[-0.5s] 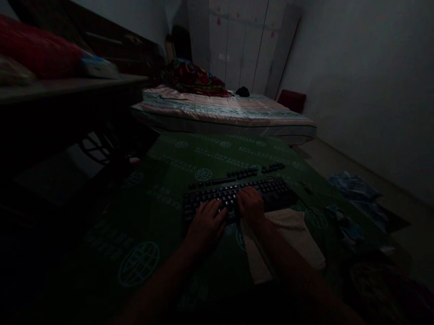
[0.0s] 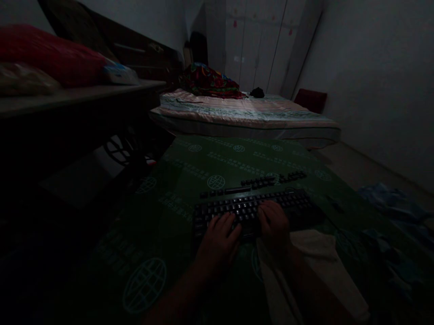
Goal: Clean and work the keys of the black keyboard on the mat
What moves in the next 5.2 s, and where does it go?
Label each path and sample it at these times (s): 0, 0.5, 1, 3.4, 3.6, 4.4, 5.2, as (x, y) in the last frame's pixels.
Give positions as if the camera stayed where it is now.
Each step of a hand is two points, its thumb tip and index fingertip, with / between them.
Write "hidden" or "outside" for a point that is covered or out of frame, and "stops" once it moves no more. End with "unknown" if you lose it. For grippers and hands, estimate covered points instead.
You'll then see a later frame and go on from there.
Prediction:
small black keycap: (243, 183) (243, 183) (243, 183) hidden hidden (247, 211) (243, 216)

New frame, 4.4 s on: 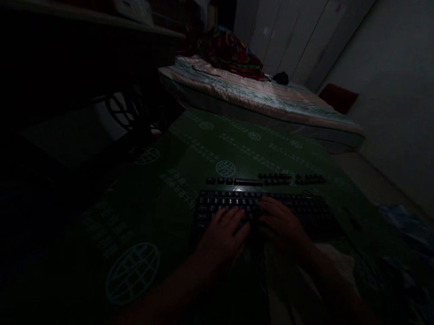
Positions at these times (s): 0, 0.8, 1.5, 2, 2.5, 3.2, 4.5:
small black keycap: (258, 208) (251, 213) (253, 215) (253, 220) hidden hidden hidden
right hand: (264, 223)/(259, 222) (260, 223)/(255, 225) (260, 231)/(252, 227) (255, 234)/(252, 227) (272, 223)/(266, 215) (276, 220)/(268, 214) (275, 208)/(268, 205)

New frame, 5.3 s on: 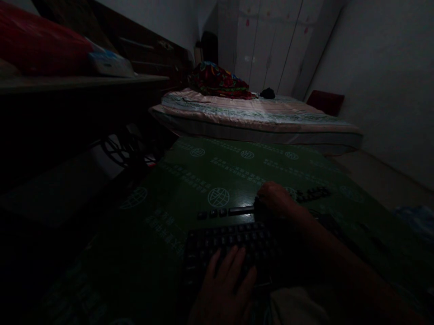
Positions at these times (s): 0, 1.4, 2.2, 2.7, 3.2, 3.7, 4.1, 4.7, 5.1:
small black keycap: (258, 200) (261, 203) (264, 247) (263, 250) (263, 252) (264, 259) (264, 261) hidden hidden
right hand: (263, 198)/(262, 202) (264, 210)/(260, 210) (271, 263)/(265, 263) (270, 262)/(265, 265) (270, 264)/(267, 268) (274, 276)/(265, 269) (269, 281)/(265, 270) (276, 269)/(273, 257) (286, 252)/(279, 243)

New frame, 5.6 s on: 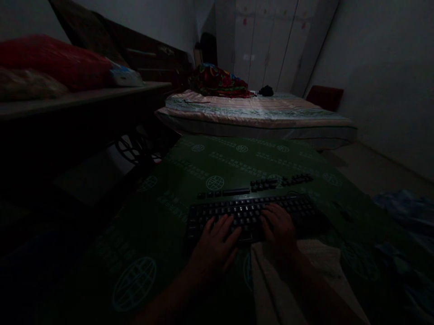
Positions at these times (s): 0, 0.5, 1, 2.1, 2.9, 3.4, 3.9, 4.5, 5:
left hand: (235, 246)/(241, 230) (235, 245)/(242, 230) (246, 248)/(248, 230) stops

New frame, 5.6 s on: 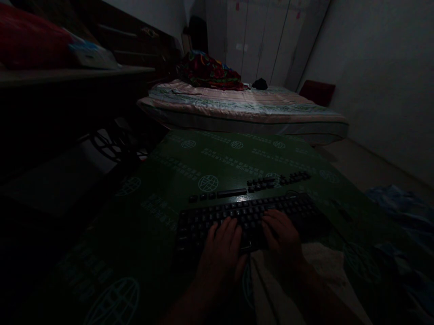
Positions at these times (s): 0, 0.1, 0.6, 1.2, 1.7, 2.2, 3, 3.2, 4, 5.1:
small black keycap: (250, 182) (250, 182) (250, 182) (250, 182) (250, 182) (250, 183) (249, 184) (248, 184) (248, 184) (248, 219)
right hand: (266, 224)/(261, 220) (266, 224)/(261, 220) (266, 224)/(261, 220) (265, 224)/(260, 220) (262, 212)/(257, 211) (255, 182)/(255, 187) (253, 183)/(251, 184) (252, 183)/(249, 184) (251, 183)/(251, 184) (256, 231)/(253, 233)

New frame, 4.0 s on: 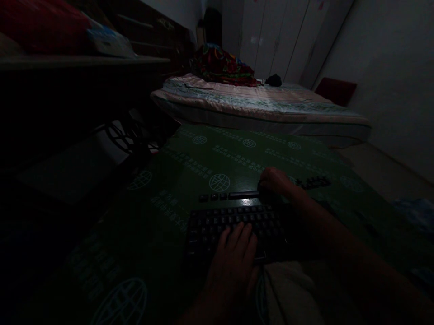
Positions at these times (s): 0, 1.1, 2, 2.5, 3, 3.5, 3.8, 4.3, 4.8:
small black keycap: (261, 185) (263, 224) (265, 230) (265, 235) hidden hidden hidden hidden hidden
left hand: (260, 264)/(257, 239) (259, 262)/(258, 238) (258, 262)/(258, 238) (258, 262)/(259, 238) (258, 260)/(258, 238) (256, 259)/(258, 237) (257, 259)/(258, 237) (257, 259)/(258, 237) (265, 262)/(267, 242)
right hand: (264, 184)/(263, 185) (271, 238)/(267, 240) (273, 247)/(266, 244) (266, 256)/(262, 247) (265, 258)/(262, 250) (268, 255)/(267, 244) (267, 255)/(266, 243) (285, 239)/(280, 228) (292, 234)/(286, 223)

